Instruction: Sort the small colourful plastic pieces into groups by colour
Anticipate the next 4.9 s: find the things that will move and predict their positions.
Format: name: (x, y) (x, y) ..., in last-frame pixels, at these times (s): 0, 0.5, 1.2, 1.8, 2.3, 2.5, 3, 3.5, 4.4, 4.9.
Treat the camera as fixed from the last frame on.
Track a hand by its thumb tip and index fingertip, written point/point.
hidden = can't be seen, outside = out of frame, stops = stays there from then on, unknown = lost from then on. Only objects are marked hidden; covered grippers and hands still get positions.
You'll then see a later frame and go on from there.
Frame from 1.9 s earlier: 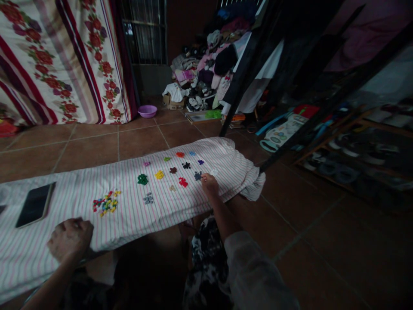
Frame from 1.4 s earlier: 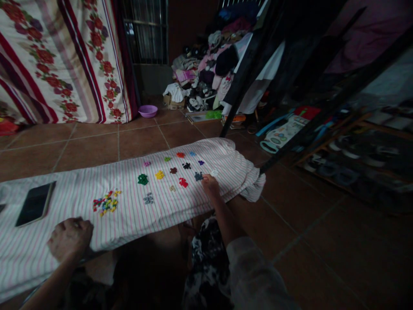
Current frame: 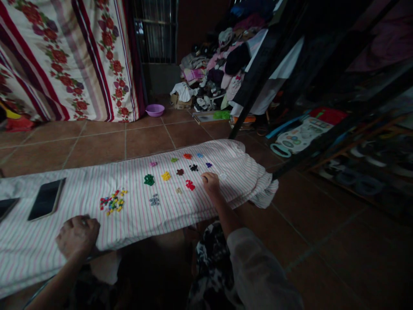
right hand: (204, 178)/(200, 178) (201, 176)/(197, 174) (178, 191)/(176, 193) (173, 192)/(171, 194) unknown

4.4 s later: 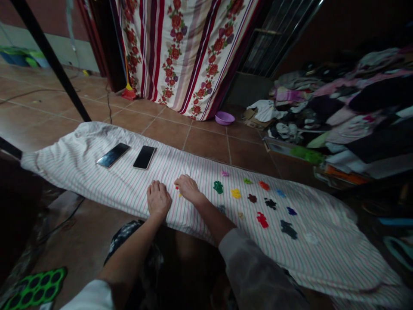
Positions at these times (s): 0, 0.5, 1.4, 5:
small beige plastic pieces: hidden (177, 181) (218, 207) (222, 204)
left hand: (164, 191)/(165, 187) (165, 191)/(164, 187) (165, 192)/(163, 189) (170, 218)/(165, 195)
right hand: (177, 185)/(176, 189) (179, 184)/(178, 185) (221, 211)/(218, 212) (226, 209)/(220, 205)

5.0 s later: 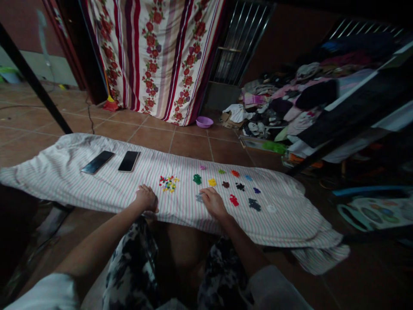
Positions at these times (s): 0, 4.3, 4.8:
small beige plastic pieces: (200, 191) (213, 196) (217, 200)
right hand: (204, 195)/(199, 193) (216, 202)/(212, 198) (223, 200)/(217, 194)

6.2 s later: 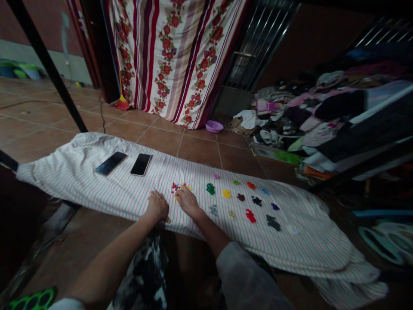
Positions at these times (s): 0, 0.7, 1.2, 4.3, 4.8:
small beige plastic pieces: hidden hidden (177, 189) (231, 212) (231, 215)
left hand: (170, 223)/(161, 194) (169, 223)/(161, 194) (169, 223)/(161, 195) (169, 220)/(162, 203) (169, 221)/(162, 204)
right hand: (177, 196)/(174, 197) (176, 193)/(174, 194) (178, 191)/(177, 192) (235, 214)/(227, 209) (231, 219)/(225, 210)

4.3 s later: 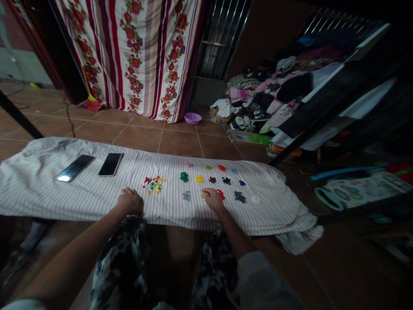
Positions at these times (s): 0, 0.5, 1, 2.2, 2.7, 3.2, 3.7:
right hand: (207, 195)/(200, 192) (203, 200)/(198, 194) (200, 200)/(198, 194) (166, 185)/(162, 185) (166, 183)/(162, 180) (161, 178)/(159, 178) (160, 179)/(158, 181)

